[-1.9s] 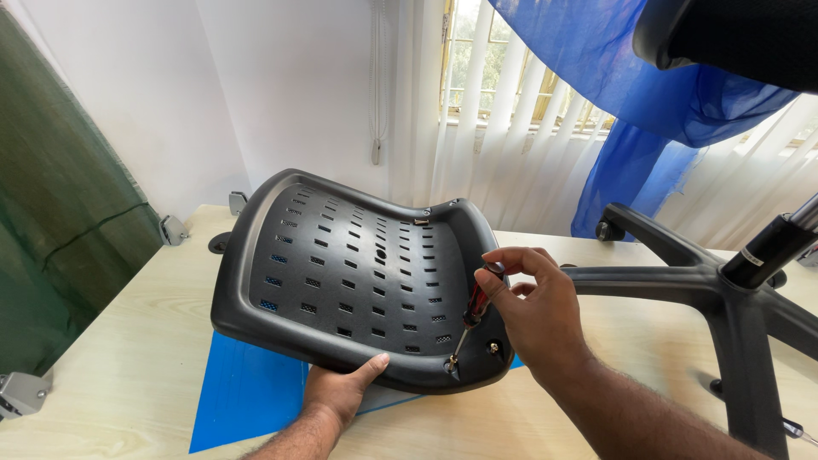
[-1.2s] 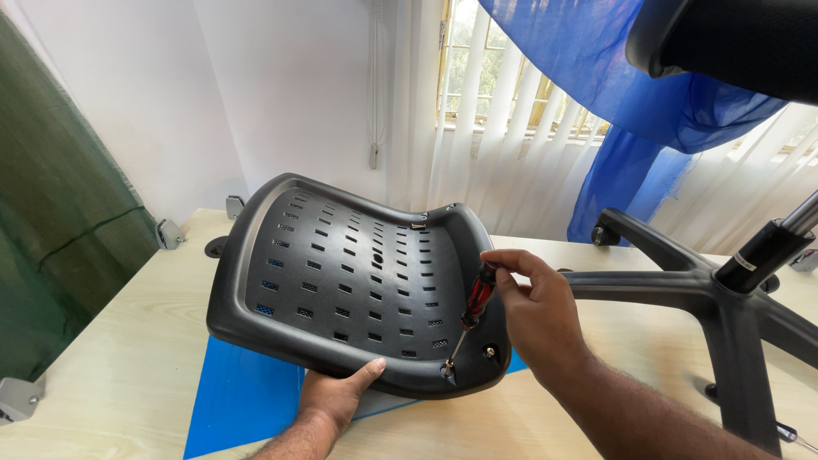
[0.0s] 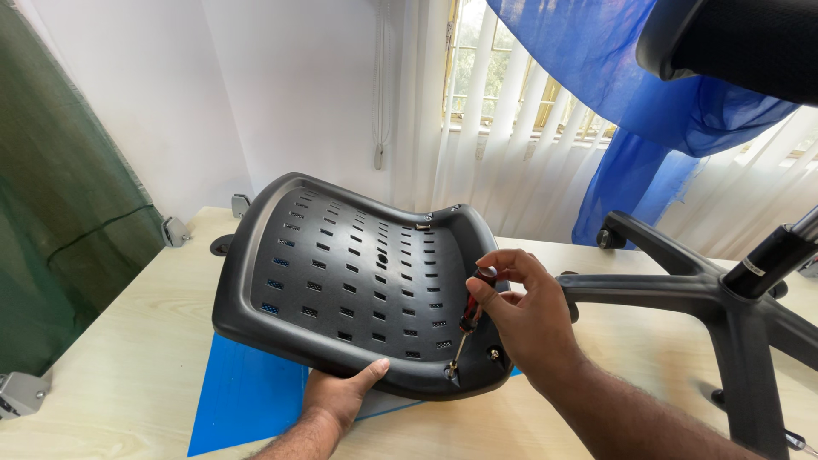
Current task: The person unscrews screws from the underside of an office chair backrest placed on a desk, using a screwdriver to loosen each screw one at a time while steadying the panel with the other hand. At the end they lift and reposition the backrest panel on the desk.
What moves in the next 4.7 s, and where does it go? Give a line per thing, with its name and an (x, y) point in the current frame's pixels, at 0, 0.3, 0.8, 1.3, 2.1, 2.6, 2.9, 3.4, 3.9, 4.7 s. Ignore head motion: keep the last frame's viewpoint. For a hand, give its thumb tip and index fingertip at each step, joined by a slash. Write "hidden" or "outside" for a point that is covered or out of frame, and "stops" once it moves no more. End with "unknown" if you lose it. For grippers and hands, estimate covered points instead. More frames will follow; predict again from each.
red and black screwdriver: (472, 313) (475, 311) (480, 308) (477, 310) (474, 315) (474, 311) (498, 305) (484, 366) (504, 370) (540, 301)
right hand: (474, 282)/(481, 265) (482, 273)/(479, 263) (497, 276)/(486, 255) (487, 279)/(483, 260) (475, 286)/(482, 268) (479, 286)/(479, 259) (499, 262)/(487, 253) (444, 374)/(451, 367) (448, 330)/(455, 317) (537, 258)/(541, 265)

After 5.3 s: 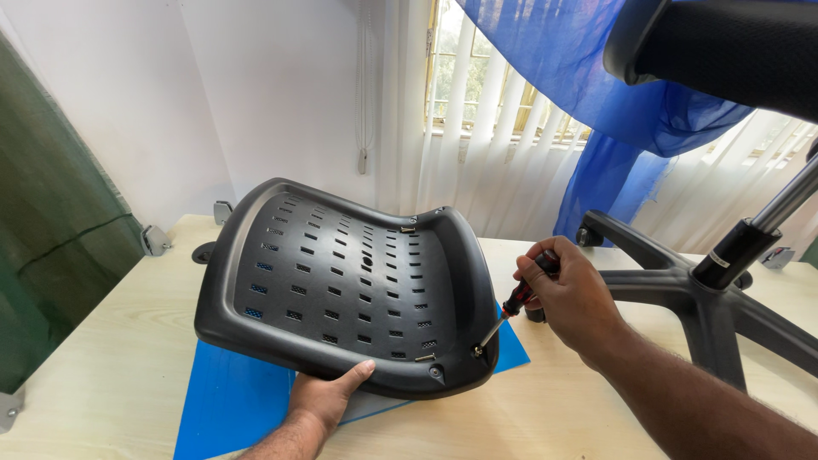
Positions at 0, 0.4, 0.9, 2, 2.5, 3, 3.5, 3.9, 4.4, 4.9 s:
red and black screwdriver: (519, 296) (518, 298) (517, 296) (514, 294) (521, 289) (522, 293) (531, 290) (531, 286) (526, 282) (526, 281)
brass screw: (478, 350) (477, 351) (478, 350) (482, 350) (477, 342) (495, 346) (489, 343) (490, 340) (490, 335) (490, 332)
left hand: (372, 367)/(344, 359) (372, 367)/(348, 360) (373, 366)/(346, 358) (365, 365)/(343, 364) (357, 368)/(334, 371) (396, 383)/(311, 351) (390, 383)/(315, 374) (390, 383)/(313, 370) (393, 389)/(299, 365) (395, 384)/(298, 363)
right hand: (524, 259)/(527, 264) (521, 261)/(526, 266) (519, 258)/(524, 262) (525, 262)/(520, 258) (529, 272)/(536, 255) (520, 282)/(525, 260) (534, 279)/(544, 256) (540, 263)/(545, 254) (531, 260)/(533, 249) (528, 258)/(532, 247)

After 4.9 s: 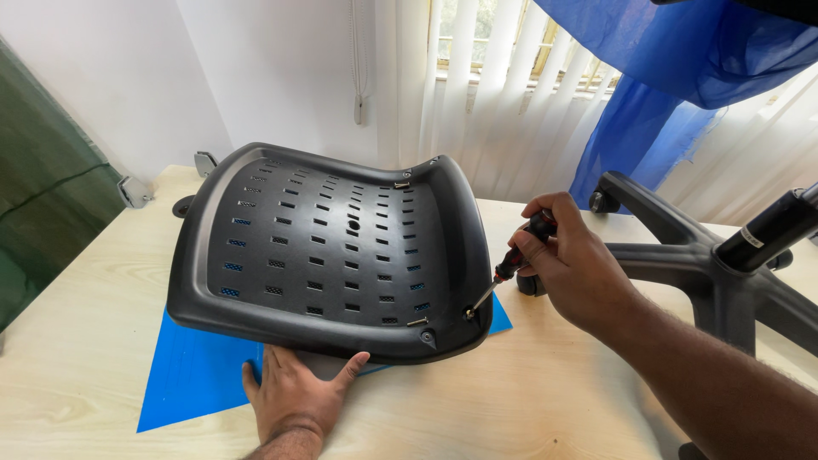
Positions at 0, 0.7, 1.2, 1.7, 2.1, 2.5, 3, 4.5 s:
red and black screwdriver: (514, 258) (504, 253) (501, 255) (511, 260) (510, 259) (505, 258) (491, 243) (470, 239)
brass screw: (469, 313) (470, 312) (482, 312) (492, 315) (486, 314) (482, 320) (479, 304) (464, 298)
left hand: (371, 355)/(270, 329) (347, 349)/(282, 345) (352, 355)/(329, 379) (471, 329)/(446, 272) (467, 341)/(442, 279) (454, 362)/(435, 288) (440, 363)/(431, 283) (352, 397)/(343, 355)
right hand: (519, 233)/(525, 219) (510, 229)/(500, 201) (499, 231)/(490, 204) (509, 240)/(501, 212) (511, 241)/(504, 212) (504, 235)/(495, 202) (485, 219)/(486, 178) (461, 213)/(451, 182)

